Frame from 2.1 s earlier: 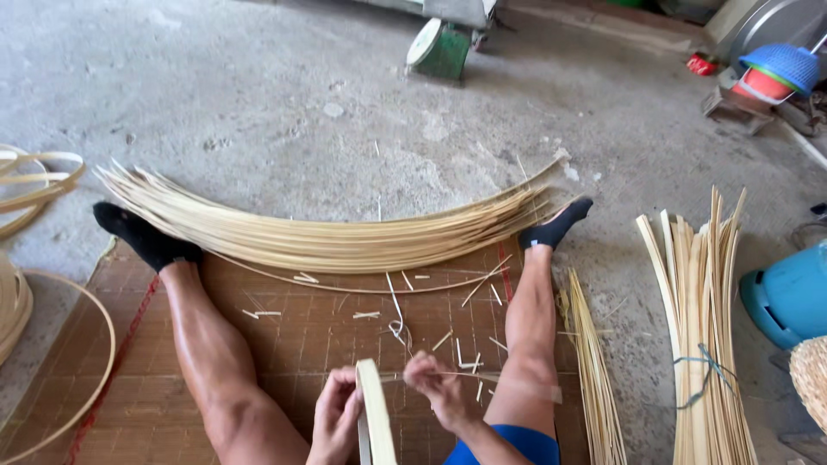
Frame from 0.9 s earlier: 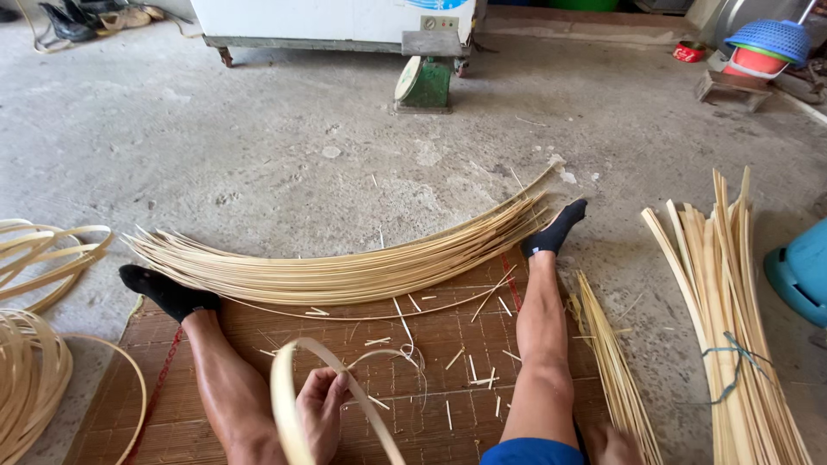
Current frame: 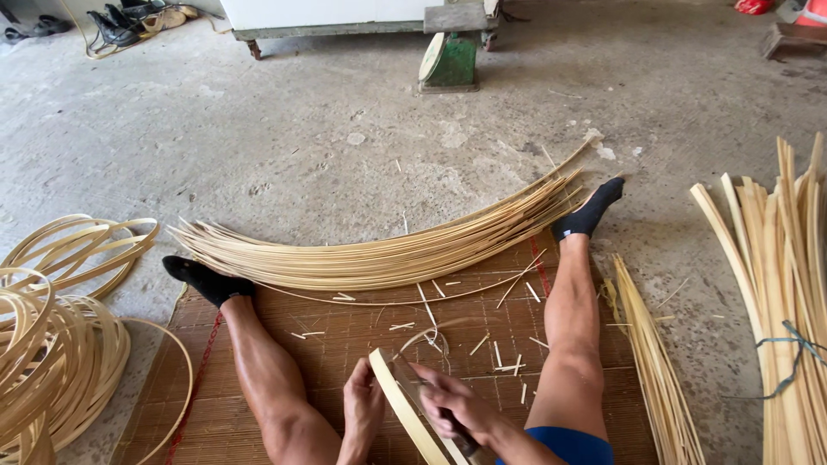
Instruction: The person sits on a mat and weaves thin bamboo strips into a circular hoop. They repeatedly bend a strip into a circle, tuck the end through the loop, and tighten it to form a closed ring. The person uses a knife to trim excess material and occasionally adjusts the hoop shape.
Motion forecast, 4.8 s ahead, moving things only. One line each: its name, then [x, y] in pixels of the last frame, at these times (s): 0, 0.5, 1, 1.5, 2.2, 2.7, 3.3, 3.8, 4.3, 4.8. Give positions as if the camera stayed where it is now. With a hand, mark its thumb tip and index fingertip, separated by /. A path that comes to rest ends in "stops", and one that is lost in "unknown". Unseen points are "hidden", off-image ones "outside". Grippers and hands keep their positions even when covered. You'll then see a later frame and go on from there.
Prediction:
bamboo hoop: [413, 416] [388, 422] [414, 453] [403, 373] [452, 365] [433, 346] [453, 341] [409, 293] [428, 310] hidden
thin bamboo binding strip: [420, 336] [424, 375] [467, 404] [458, 384] stops
dark-handled knife: [437, 408] [410, 397] [416, 415] outside hidden hidden hidden hidden hidden hidden
left hand: [388, 370]/[387, 366] [382, 381]/[385, 380] [373, 376]/[379, 374] [330, 359]/[334, 354] [391, 320]/[379, 330] [375, 325]/[364, 312] [376, 349]/[369, 320] [336, 347]/[330, 328] [357, 364]/[346, 332] [80, 421]/[79, 409]
right hand: [434, 389]/[415, 369] [405, 386]/[390, 375] [398, 377]/[387, 375] [518, 415]/[508, 400] [548, 341]/[538, 314] [521, 359]/[522, 331] [455, 278]/[461, 271] [499, 280]/[504, 250] [509, 290]/[507, 268] [490, 332]/[483, 324]

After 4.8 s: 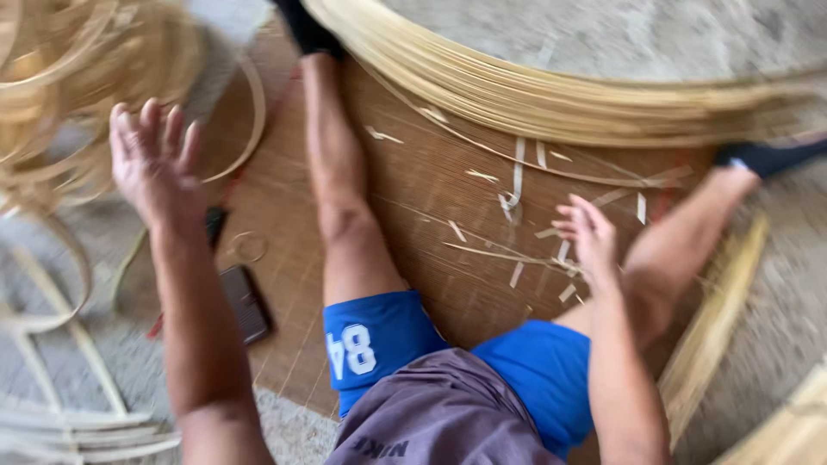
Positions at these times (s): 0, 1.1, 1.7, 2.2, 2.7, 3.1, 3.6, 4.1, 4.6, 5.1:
thin bamboo binding strip: [504, 256] [504, 256] [504, 256] [504, 256] [504, 256] [504, 256] hidden hidden hidden [525, 244]
long flat bamboo strip: hidden [487, 125] [533, 151] [546, 289] [514, 357] [436, 346] [458, 284] stops
left hand: [136, 127]/[137, 112] [415, 94]/[418, 91] [443, 99]/[442, 104] [347, 72]/[371, 55] [348, 117]/[351, 97] [489, 222]/[489, 220] [491, 229]/[489, 230] [492, 232]/[488, 233] [484, 248]/[479, 238] [448, 261]/[466, 240]
right hand: [578, 213]/[573, 199] [577, 227]/[568, 216] [739, 283]/[781, 258] [787, 191]/[800, 174] unknown

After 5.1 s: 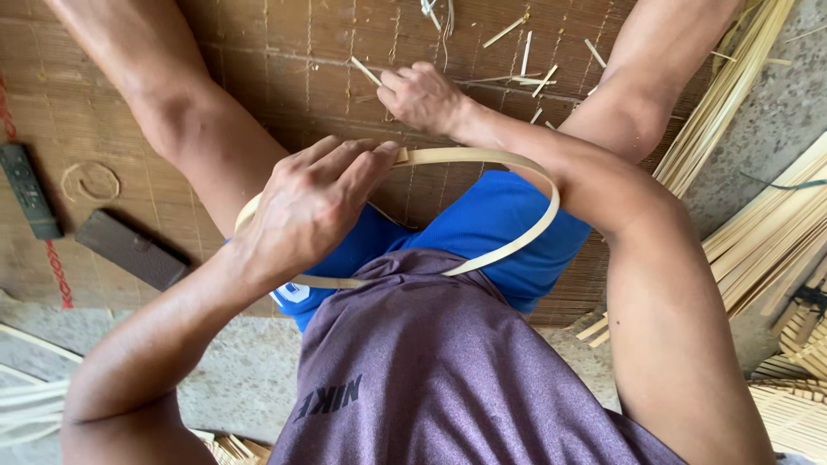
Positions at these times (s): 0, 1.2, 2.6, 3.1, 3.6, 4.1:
thin bamboo binding strip: [485, 80] [475, 71] [450, 312] [450, 256] [429, 112] [459, 235]
long flat bamboo strip: [401, 217] [484, 258] [462, 256] [437, 255] [470, 256] [467, 255]
left hand: [369, 183]/[387, 144] [450, 247]/[476, 213] [445, 217]/[450, 199] [445, 206]/[457, 195] [444, 236]/[464, 196] [439, 211]/[442, 183]
right hand: [387, 95]/[394, 93] [457, 194]/[472, 189] [473, 266]/[470, 241] [484, 216]/[478, 206] [426, 172]/[440, 185] [448, 214]/[447, 199]

